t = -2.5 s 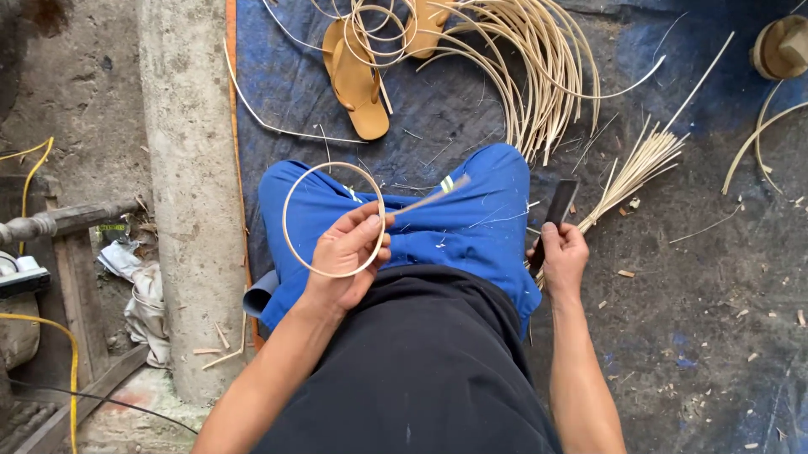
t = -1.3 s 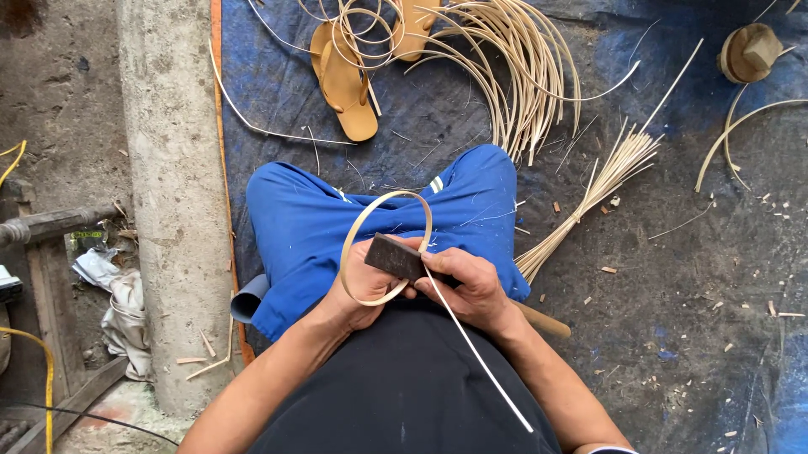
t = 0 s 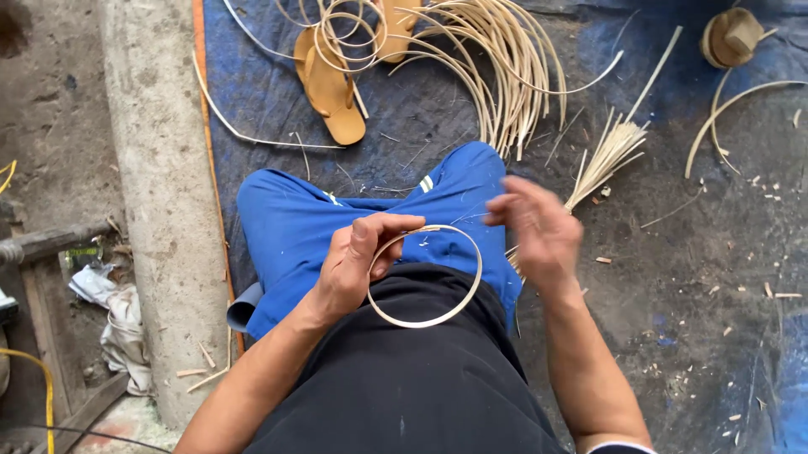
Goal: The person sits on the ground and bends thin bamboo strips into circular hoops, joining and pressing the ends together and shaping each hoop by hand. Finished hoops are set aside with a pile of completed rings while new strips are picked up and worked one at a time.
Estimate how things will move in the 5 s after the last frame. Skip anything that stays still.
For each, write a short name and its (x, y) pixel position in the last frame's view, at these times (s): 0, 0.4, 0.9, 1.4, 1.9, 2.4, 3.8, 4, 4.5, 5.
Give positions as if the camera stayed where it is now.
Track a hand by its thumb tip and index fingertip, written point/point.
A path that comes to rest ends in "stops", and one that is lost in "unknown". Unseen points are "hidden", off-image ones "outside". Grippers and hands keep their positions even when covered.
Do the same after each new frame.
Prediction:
bamboo hoop: (424, 276) (412, 280) (403, 266) (391, 288) (389, 249) (358, 51) stops
thin bamboo binding strip: hidden (362, 317) (490, 305) (532, 314) (515, 265) (450, 150) (606, 235) (609, 235) (625, 260) (513, 345)
flat bamboo hoop strip: (549, 92) (549, 92) (549, 92) (549, 92) (549, 92) (549, 92) (465, 201) (465, 199) (468, 268) (466, 281)
left hand: (359, 222)/(416, 223) (317, 241)/(397, 226) (298, 241)/(365, 225) (306, 225)/(388, 234) (312, 230)/(348, 208) (320, 246)/(313, 238) (365, 184)/(380, 167) (363, 187)/(381, 172) (379, 223)/(359, 195) (463, 290)/(475, 275)
right hand: (513, 208)/(509, 182) (407, 231)/(413, 225) (433, 230)/(430, 214) (433, 265)/(423, 259) (427, 226)/(420, 226) (464, 124)/(480, 120) (526, 191)/(521, 190) (523, 193)/(522, 194) (570, 195)/(559, 192) (474, 279)/(472, 268)

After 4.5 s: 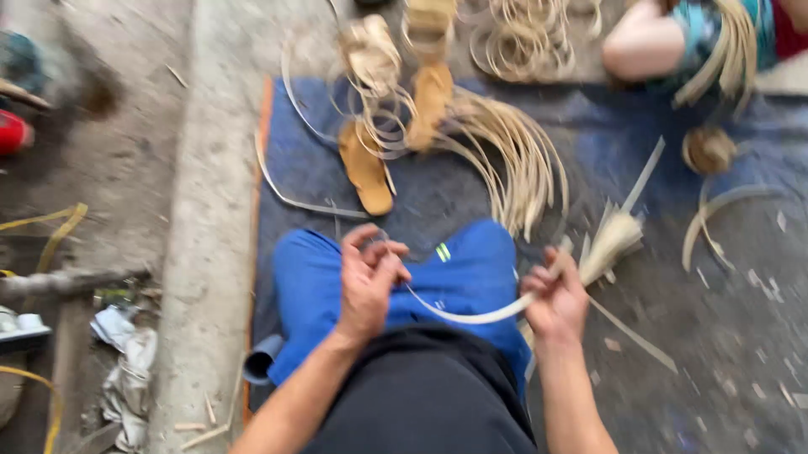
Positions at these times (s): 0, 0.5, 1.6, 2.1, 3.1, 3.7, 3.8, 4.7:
thin bamboo binding strip: (627, 330) (514, 396) (531, 380) (531, 382) (509, 222) (474, 252) (476, 253) (469, 304)
left hand: (403, 262)/(389, 236) (471, 333)/(483, 319) (459, 327)/(463, 316) (460, 329)/(463, 317) (454, 323)/(451, 326) (456, 325)/(454, 326) (457, 325)/(454, 326) (462, 316)/(458, 319)
right hand: (577, 264)/(567, 260) (482, 327)/(481, 316) (482, 324)/(476, 319) (479, 325)/(475, 322) (506, 283)/(501, 266) (465, 304)/(467, 304) (464, 306)/(467, 305) (467, 335)/(464, 341)

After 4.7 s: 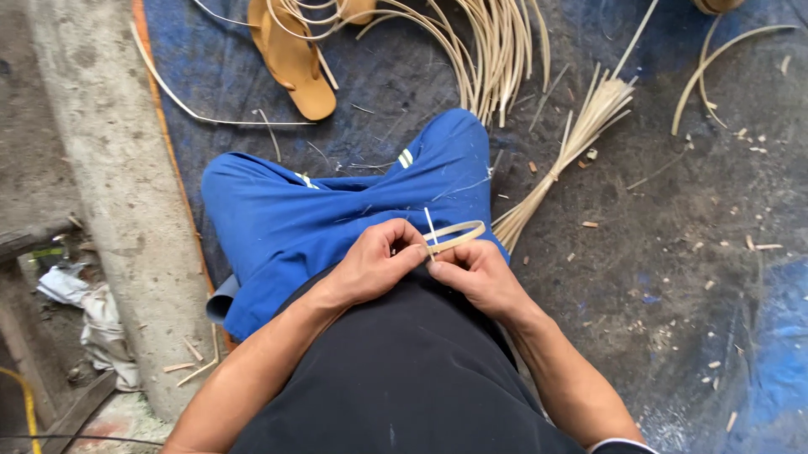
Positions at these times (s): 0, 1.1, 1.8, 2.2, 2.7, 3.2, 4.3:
thin bamboo binding strip: (431, 233) (417, 223) (419, 268) (428, 174) (421, 272) hidden hidden
flat bamboo hoop strip: (448, 238) (435, 240) (421, 248) (443, 240) (420, 239) (430, 236) (383, 291)
left hand: (423, 251)/(421, 253) (424, 242)/(427, 238) (421, 237)/(428, 238) (429, 249)/(433, 237) (428, 239)/(432, 241) (418, 235)/(420, 230) (383, 235)/(383, 238)
right hand: (433, 268)/(431, 274) (430, 214)/(440, 214) (434, 248)/(425, 237) (428, 213)/(438, 218) (437, 249)/(435, 241) (429, 206)/(440, 204) (415, 250)/(406, 229)

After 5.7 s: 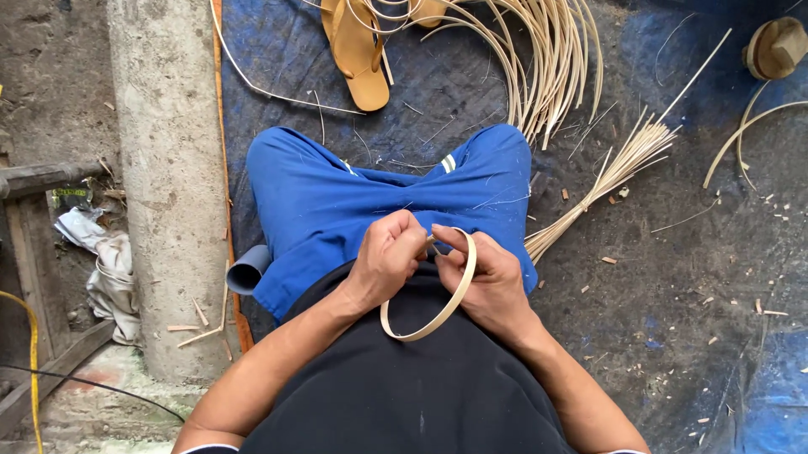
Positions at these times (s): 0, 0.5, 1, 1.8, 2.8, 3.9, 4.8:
dark-bladed knife: hidden hidden hidden (490, 274) (511, 224) hidden hidden
thin bamboo binding strip: (437, 247) (449, 270) (447, 249) (442, 202) (523, 275) hidden hidden
flat bamboo hoop strip: (429, 285) (440, 295) (383, 237) (370, 199) (414, 227) (439, 261) (418, 7)
left hand: (421, 230)/(417, 248) (430, 248)/(422, 250) (405, 222)/(413, 215) (403, 206)/(409, 193) (399, 209)/(405, 199) (353, 205)/(421, 194) (364, 87)/(337, 73)
right hand: (442, 265)/(439, 227) (463, 284)/(448, 235) (508, 221)/(521, 220) (469, 276)/(479, 241) (496, 234)/(515, 216) (426, 203)/(440, 206) (520, 123)/(539, 120)

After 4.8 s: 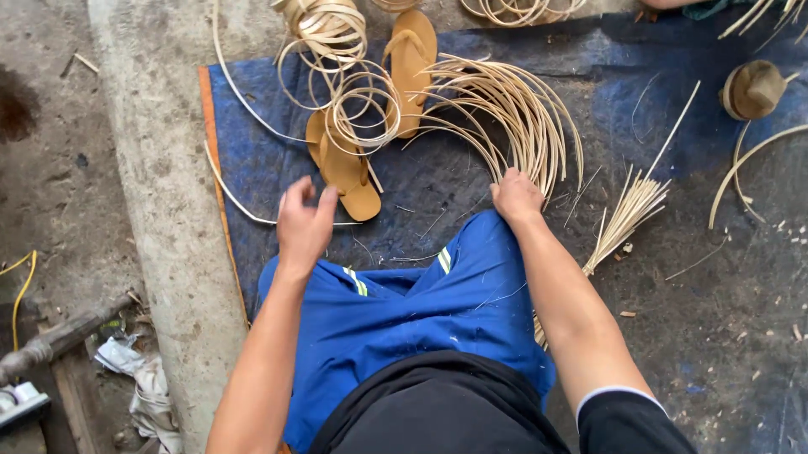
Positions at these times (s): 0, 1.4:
left hand: (331, 193)/(305, 180) (447, 365)/(449, 358)
right hand: (491, 185)/(510, 178) (548, 252)/(546, 242)

